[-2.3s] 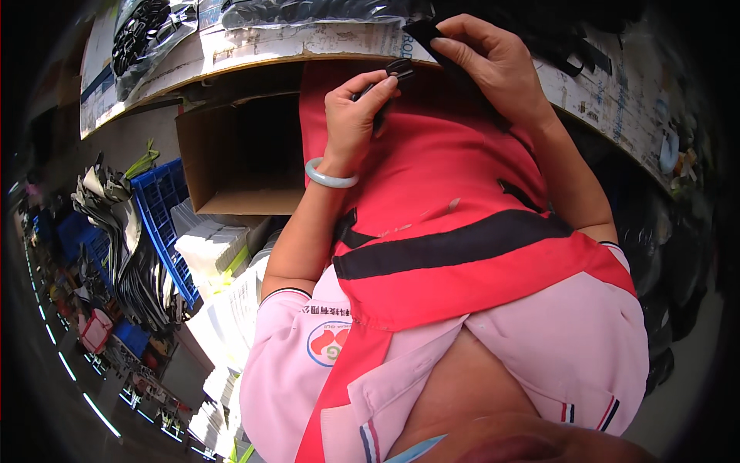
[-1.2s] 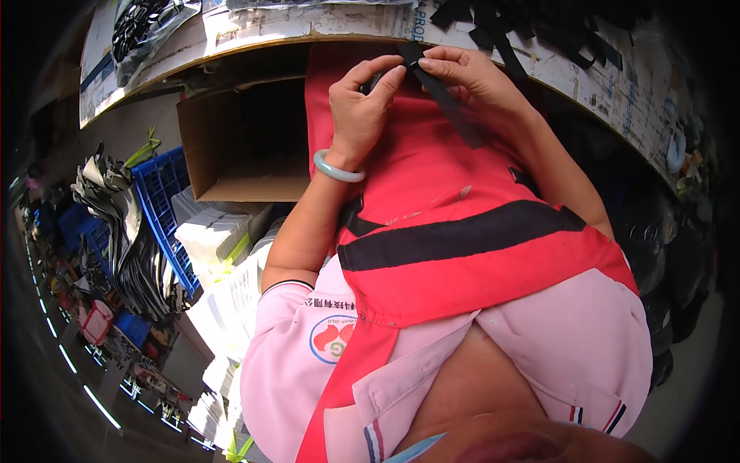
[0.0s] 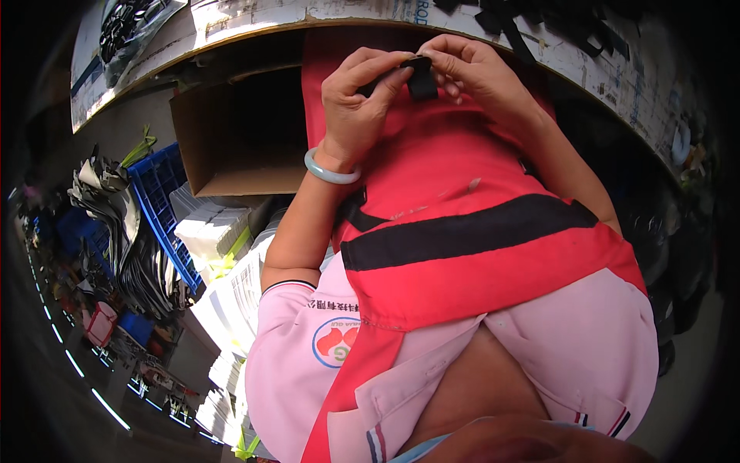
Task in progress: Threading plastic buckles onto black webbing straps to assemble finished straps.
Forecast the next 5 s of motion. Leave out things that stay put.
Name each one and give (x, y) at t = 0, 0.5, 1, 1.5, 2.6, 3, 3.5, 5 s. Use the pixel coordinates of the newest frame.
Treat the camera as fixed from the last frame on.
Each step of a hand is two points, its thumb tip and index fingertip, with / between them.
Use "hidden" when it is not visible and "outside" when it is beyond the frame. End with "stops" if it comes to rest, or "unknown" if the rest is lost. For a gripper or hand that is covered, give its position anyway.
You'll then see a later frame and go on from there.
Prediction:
black webbing strap: (422, 81) (420, 93) (415, 100) hidden hidden hidden hidden hidden
black webbing strap: hidden hidden hidden hidden hidden (477, 68) (458, 98) (420, 84)
handful of black plastic buckles: (369, 87) (374, 121) (377, 135) (256, 156) (366, 101) (387, 108) (381, 91) (364, 81)
black plastic buckle: (417, 59) (436, 111) (435, 123) hidden hidden hidden hidden hidden
black plastic buckle: hidden hidden hidden hidden (378, 56) (401, 62) stops
left hand: (403, 71)/(406, 54) (413, 120)/(430, 107) (420, 134)/(430, 120) (243, 127)/(245, 113) (368, 70)/(377, 73) (391, 72)/(399, 76) (404, 78)/(402, 67) (397, 67)/(398, 58)
right hand: (428, 54)/(422, 67) (427, 75)/(421, 80) (418, 74)/(417, 77) (382, 90)/(375, 77) outside (452, 33)/(453, 33) (428, 66)/(428, 72) (425, 86)/(438, 98)

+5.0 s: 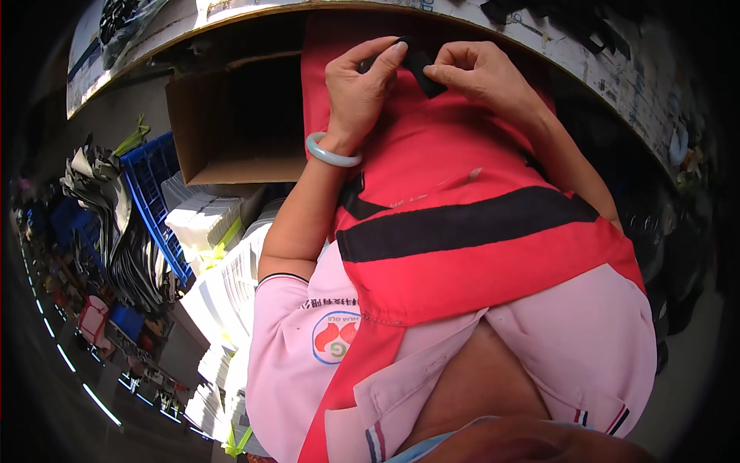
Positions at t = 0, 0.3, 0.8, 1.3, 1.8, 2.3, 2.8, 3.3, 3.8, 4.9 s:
black webbing strap: (423, 69) (412, 74) (414, 94) (269, 83) hidden hidden hidden hidden hidden hidden
black webbing strap: hidden hidden hidden hidden hidden hidden hidden hidden (462, 79) (424, 54)
handful of black plastic buckles: (367, 65) (360, 73) (367, 99) (248, 132) (371, 109) (356, 92) (379, 96) (386, 85) (373, 66) (370, 59)
black plastic buckle: (405, 45) (410, 50) (421, 98) (279, 102) hidden hidden hidden hidden hidden hidden
black plastic buckle: hidden hidden hidden hidden (387, 85) (362, 47) (394, 56) (400, 45) (408, 31) (409, 35)
left hand: (401, 51)/(402, 43) (399, 61)/(402, 51) (411, 104)/(416, 88) (274, 105)/(268, 89) (361, 57)/(394, 61) (349, 51)/(366, 58) (375, 60)/(389, 65) (385, 52)/(395, 57) (405, 52)/(407, 38) (402, 39)/(404, 36)
right hand: (429, 71)/(440, 84) (422, 49)/(422, 61) (425, 72)/(421, 68) (388, 81)/(379, 69) (401, 87)/(394, 78) (471, 22)/(472, 17) outside unknown

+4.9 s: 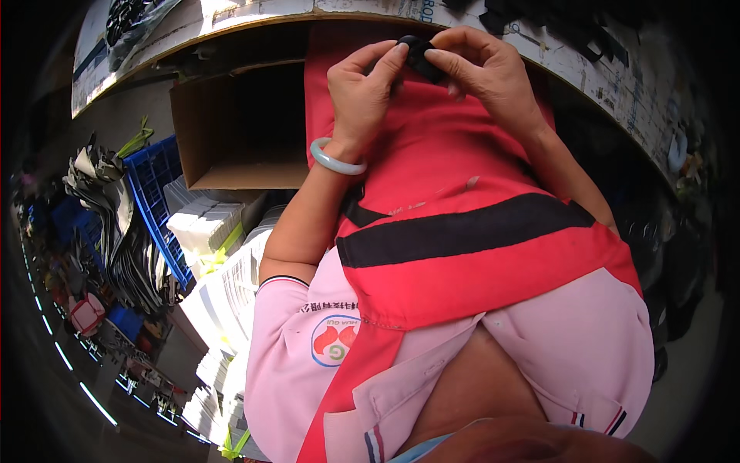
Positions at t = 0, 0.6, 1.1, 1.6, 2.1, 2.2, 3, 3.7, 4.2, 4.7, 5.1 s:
black webbing strap: (425, 65) (417, 90) (421, 77) (421, 79) (407, 86) (343, 90) hidden hidden hidden hidden hidden
black webbing strap: hidden hidden hidden hidden hidden hidden hidden hidden hidden (472, 82) (457, 74)
handful of black plastic buckles: (372, 69) (374, 86) (375, 100) (377, 107) hidden hidden hidden (392, 96) (395, 96) (390, 58) (397, 66)
black plastic buckle: (410, 46) (421, 81) (428, 106) (429, 112) (417, 118) (349, 117) hidden hidden hidden hidden hidden
black plastic buckle: hidden hidden hidden hidden hidden hidden (410, 72) (408, 69) (409, 65) (426, 30) (422, 33)
left hand: (404, 50)/(406, 46) (406, 87)/(415, 74) (405, 110)/(423, 102) (408, 119)/(425, 109) (396, 124)/(410, 116) (336, 125)/(339, 108) (400, 79)/(408, 73) (397, 62)/(403, 87) (398, 57)/(415, 66) (418, 42)/(427, 38) (421, 53)/(419, 41)
right hand: (437, 56)/(430, 45) (427, 71)/(420, 79) (435, 52)/(423, 56) (432, 55)/(433, 61) (415, 59)/(414, 60) (399, 73)/(398, 67) (419, 68)/(418, 68) (488, 0)/outside outside (449, 42)/(444, 60) (448, 26)/(433, 37)

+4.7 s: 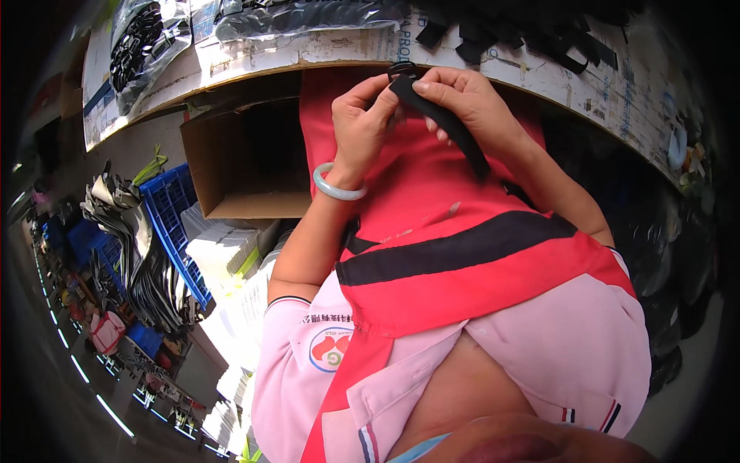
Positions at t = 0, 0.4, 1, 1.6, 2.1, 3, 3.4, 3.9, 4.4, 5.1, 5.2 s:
black webbing strap: (447, 122) (434, 114) (413, 89) (408, 110) (407, 111) hidden hidden hidden hidden hidden hidden
black webbing strap: hidden hidden hidden hidden hidden hidden (404, 124) (431, 128) (430, 131) (389, 103) (390, 106)
handful of black plastic buckles: (372, 104) (380, 111) (373, 118) (366, 126) (364, 142) (337, 136) (364, 145) (343, 125) (352, 128) (362, 137) (361, 137)
black plastic buckle: (402, 72) (400, 76) (397, 76) (411, 101) (414, 127) hidden hidden hidden hidden hidden hidden
black plastic buckle: hidden hidden hidden hidden hidden (348, 105) (373, 103) (367, 94) (377, 96) (369, 93) (368, 93)
left hand: (396, 87)/(405, 79) (401, 95)/(397, 84) (389, 84)/(396, 81) (400, 111)/(402, 98) (403, 134)/(407, 123) (345, 111)/(351, 105) (369, 115)/(382, 119) (373, 111)/(372, 104) (378, 118)/(374, 105) (363, 102)/(371, 94) (364, 102)/(370, 95)
right hand: (422, 85)/(420, 102) (420, 68)/(409, 80) (426, 89)/(422, 88) (425, 89)/(416, 91) (420, 91)/(423, 82) (419, 8)/outside (384, 108)/(371, 99) (397, 91)/(396, 99) (391, 99)/(393, 111) (400, 104)/(395, 99) (399, 105)/(399, 102)

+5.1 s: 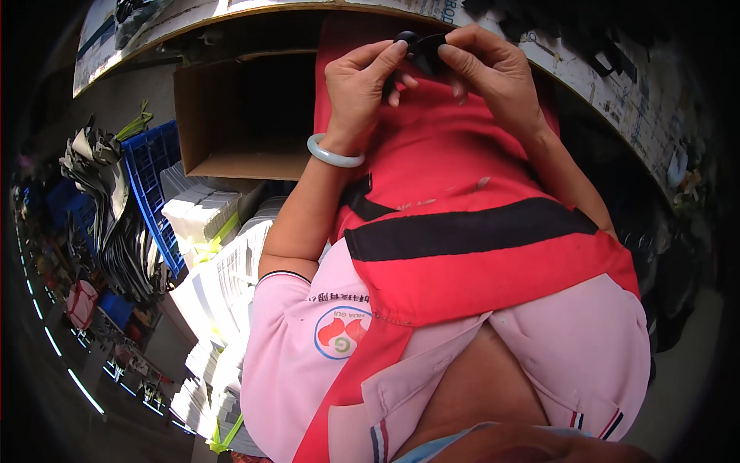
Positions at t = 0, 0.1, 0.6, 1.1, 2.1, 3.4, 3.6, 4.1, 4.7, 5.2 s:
black webbing strap: (429, 53) (429, 57) (420, 73) (429, 69) hidden hidden hidden hidden hidden hidden
black webbing strap: hidden hidden hidden hidden hidden (453, 98) (442, 82) (429, 70) (425, 84) (419, 79)
handful of black plastic buckles: (390, 86) (388, 85) (371, 81) (377, 97) (374, 77) (391, 93) (395, 90) hidden hidden hidden
black plastic buckle: (406, 42) (406, 41) (421, 59) (432, 87) hidden hidden hidden hidden hidden hidden
black plastic buckle: hidden hidden hidden hidden (381, 55) (416, 51) (418, 48) (415, 49) (426, 64) (419, 65)
left hand: (400, 48)/(406, 44) (401, 49)/(406, 44) (409, 73)/(413, 60) (415, 89)/(424, 80) (378, 63)/(387, 58) (406, 57)/(418, 59) (411, 57)/(422, 57) (408, 58)/(410, 49) (409, 74)/(417, 62) (405, 77)/(410, 62)
right hand: (446, 54)/(440, 50) (444, 56)/(441, 55) (436, 55)/(427, 60) (442, 48)/(439, 39) outside (432, 60)/(420, 56) (436, 52)/(426, 44) (436, 67)/(439, 58) (444, 61)/(435, 75) (438, 66)/(431, 71)

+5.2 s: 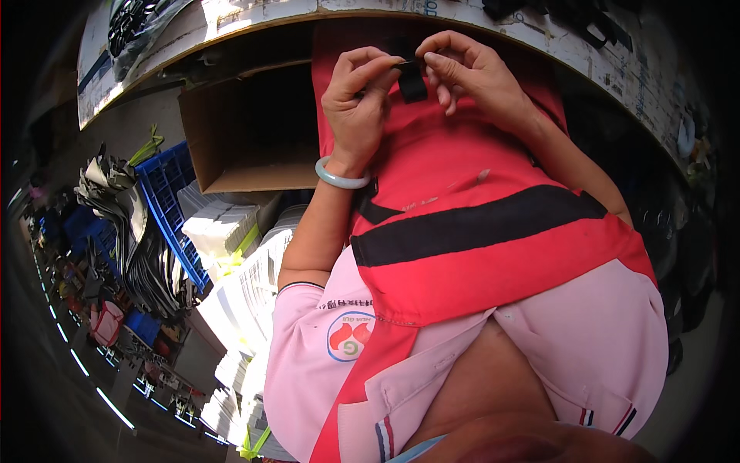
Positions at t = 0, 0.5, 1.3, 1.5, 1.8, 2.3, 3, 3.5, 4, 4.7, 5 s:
black webbing strap: (410, 76) (418, 72) (422, 73) (421, 69) (293, 112) hidden hidden hidden hidden hidden hidden
black webbing strap: hidden hidden hidden hidden hidden hidden (454, 105) (441, 86) (420, 49) (413, 67) (418, 77)
black plastic buckle: (408, 63) (423, 81) (424, 85) (423, 90) (292, 131) hidden hidden hidden hidden hidden hidden
black plastic buckle: hidden hidden hidden hidden hidden (378, 66) (399, 58) (401, 54) (400, 53) (410, 52) (422, 77)
left hand: (397, 76)/(399, 61) (405, 87)/(412, 76) (408, 90)/(415, 79) (406, 93)/(413, 83) (272, 130)/(270, 117) (385, 69)/(385, 45) (401, 70)/(395, 56) (401, 73)/(366, 26) (390, 54)/(401, 52) (400, 69)/(400, 52) (410, 91)/(416, 75)
right hand: (426, 61)/(422, 67) (430, 55)/(427, 54) (429, 53)/(430, 47) (423, 51)/(424, 44) (446, 39)/(447, 20) outside (421, 68)/(422, 78) (416, 49)/(408, 49) (437, 45)/(426, 39) (425, 46)/(423, 54) (424, 55)/(422, 63)

